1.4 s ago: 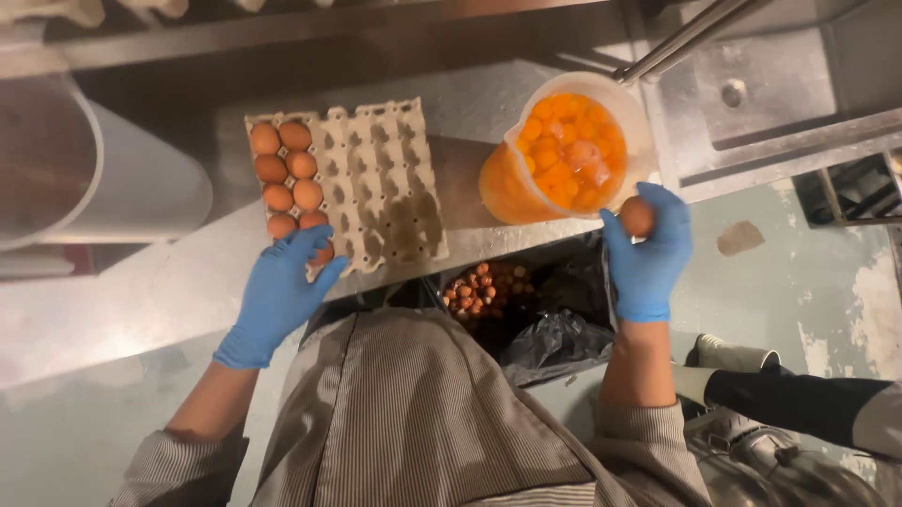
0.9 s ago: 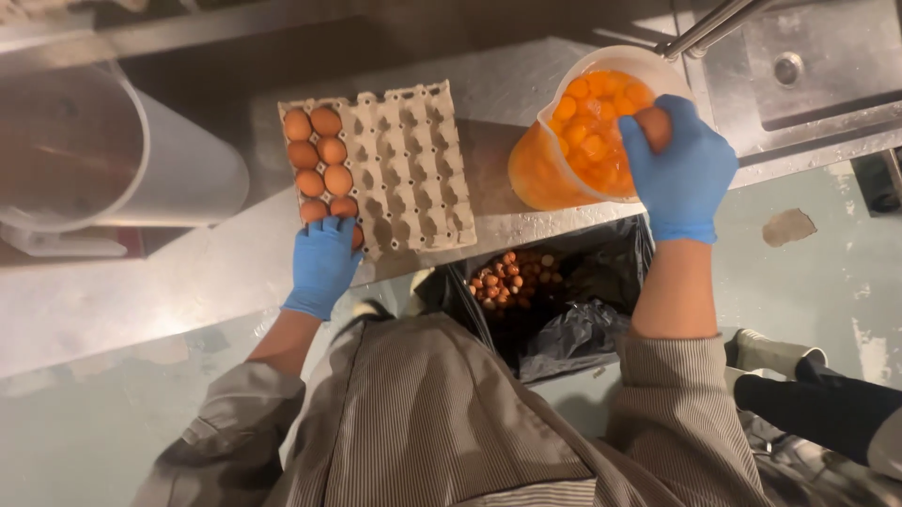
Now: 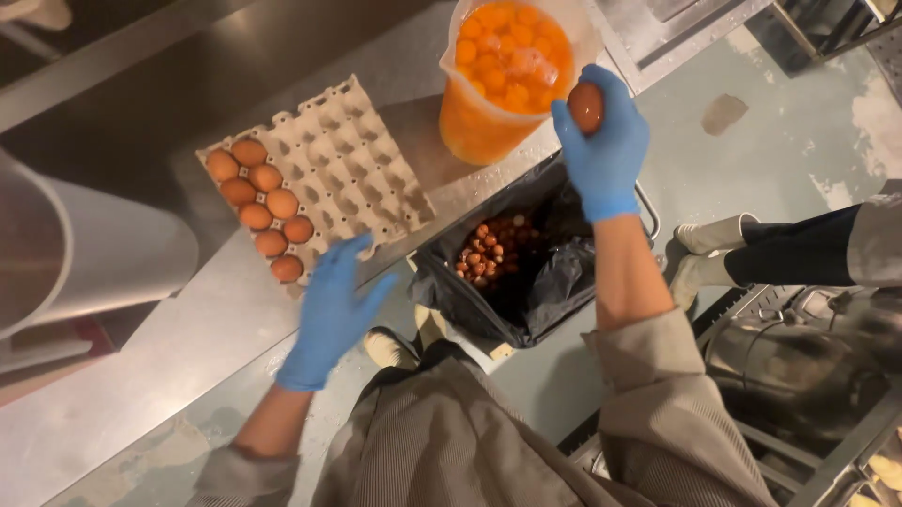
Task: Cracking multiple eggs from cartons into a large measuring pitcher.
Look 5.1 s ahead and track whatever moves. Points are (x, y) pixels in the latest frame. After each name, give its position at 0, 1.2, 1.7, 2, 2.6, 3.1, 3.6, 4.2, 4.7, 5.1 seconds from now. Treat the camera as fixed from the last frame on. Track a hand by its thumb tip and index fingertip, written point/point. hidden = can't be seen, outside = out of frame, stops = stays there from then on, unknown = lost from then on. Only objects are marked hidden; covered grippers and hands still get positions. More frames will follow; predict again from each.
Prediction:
brown egg: (585, 107) (586, 106) (544, 73) (647, 92) hidden hidden hidden hidden hidden hidden
brown egg: (287, 268) (285, 268) (281, 273) (278, 276) (414, 230) (554, 165) (510, 141) (496, 296) hidden hidden
brown egg: (297, 230) (297, 230) (297, 230) (297, 230) (297, 230) (297, 230) (294, 275) (342, 252) (577, 174) (564, 106)
brown egg: (271, 242) (271, 242) (271, 242) (271, 242) (271, 242) (271, 242) (271, 242) (271, 242) (266, 267) (263, 280)
left hand: (391, 277)/(366, 237) (283, 274)/(272, 265) (282, 284)/(268, 263) (279, 287)/(264, 269) (412, 272)/(397, 230) (368, 364)/(342, 320) (294, 289)/(276, 268) (346, 277)/(323, 248) (289, 277)/(267, 254) (266, 292)/(249, 274)
right hand: (558, 105)/(589, 73) (574, 111)/(593, 78) (540, 83)/(550, 58) (629, 117)/(635, 91) (473, 266)/(489, 212) (570, 139)/(581, 133) (517, 111)/(534, 104) (532, 238)/(564, 184) (553, 171)/(579, 145) (538, 108)/(561, 90)

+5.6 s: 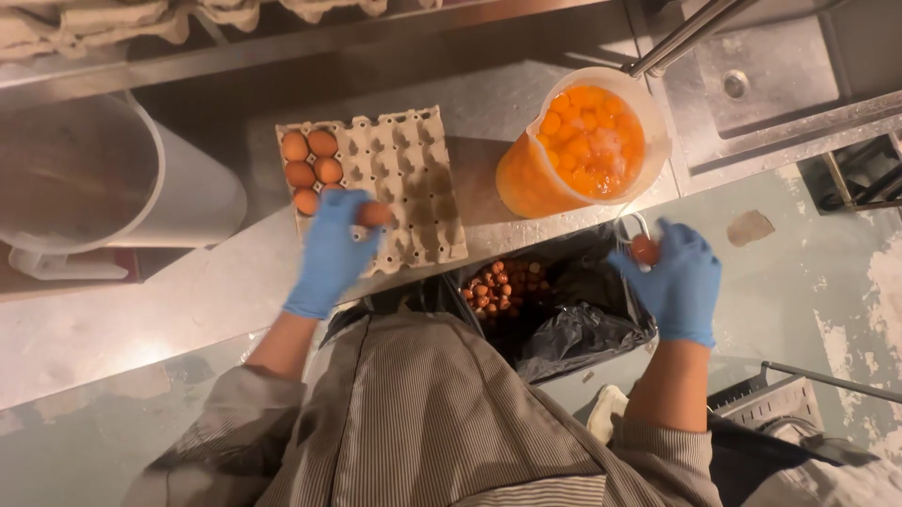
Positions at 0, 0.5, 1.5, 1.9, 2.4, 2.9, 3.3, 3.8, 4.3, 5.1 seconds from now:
brown egg: (372, 214) (620, 221) (655, 255) hidden hidden hidden hidden hidden hidden hidden
brown egg: (333, 192) (333, 192) (381, 205) (567, 242) (649, 171) (697, 165) (575, 284) hidden hidden hidden
brown egg: (306, 201) (306, 201) (306, 201) (306, 201) (344, 203) (386, 205) (423, 207) (627, 197) (612, 135) (744, 178)
left hand: (379, 233)/(368, 204) (493, 248)/(484, 201) (380, 216)/(372, 193) (520, 261)/(523, 229) (358, 227)/(331, 187) (318, 211)/(308, 197) (423, 225)/(417, 190) (464, 281)/(449, 232) (408, 291)/(397, 256) (371, 230)/(355, 199)
right hand: (623, 251)/(662, 225) (591, 212)/(610, 189) (632, 241)/(684, 202) (535, 250)/(559, 210) (614, 163)/(651, 148) (663, 162)/(691, 151) (577, 259)/(618, 213) (610, 194)/(630, 175) (595, 133)/(620, 116) (727, 178)/(736, 174)

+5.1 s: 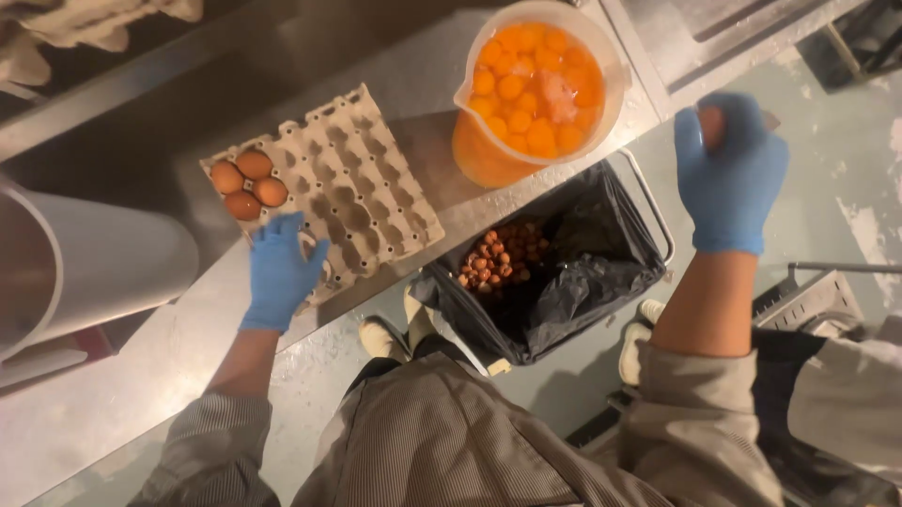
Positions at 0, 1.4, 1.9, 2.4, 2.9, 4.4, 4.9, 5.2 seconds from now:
brown egg: (242, 206) (264, 211) (249, 203) (235, 195) stops
plastic pitcher of egg yolks: (533, 96) (533, 96) (533, 96) (533, 96) (533, 96) (514, 74) outside outside
left hand: (324, 243)/(299, 214) (307, 236)/(293, 220) (275, 280)/(249, 271) (295, 321)/(255, 304) (265, 312)/(235, 299) unknown
right hand: (693, 125)/(703, 117) (487, 288)/(493, 261) (551, 273)/(549, 260) (588, 160)/(572, 153) (444, 278)/(463, 249) (472, 148)/(529, 111) (496, 73)/(545, 30) (493, 34)/outside

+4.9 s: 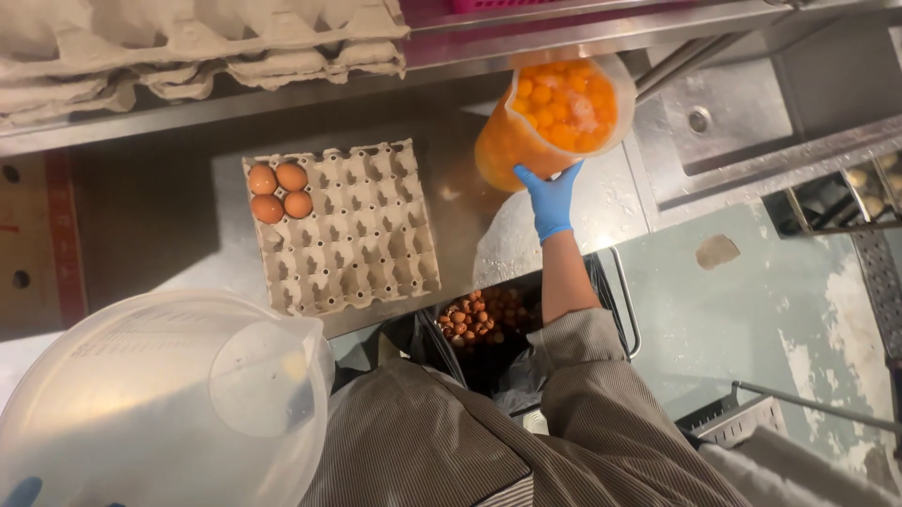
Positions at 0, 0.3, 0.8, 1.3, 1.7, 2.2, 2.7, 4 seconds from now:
brown egg: (297, 204) (297, 204) (297, 204) (297, 204) (297, 204) (308, 221) (322, 242) (588, 310)
plastic pitcher of egg yolks: (555, 118) (546, 105) (512, 121) stops
empty translucent plastic pitcher: hidden hidden (433, 357) (542, 246) (535, 236) (499, 243) stops
right hand: (518, 171)/(564, 144) (521, 140)/(570, 110) (538, 168)/(553, 140) (604, 261)/(618, 217) (598, 208)/(586, 176) (510, 267)/(528, 225) (573, 283)/(558, 270) (556, 298)/(583, 287)

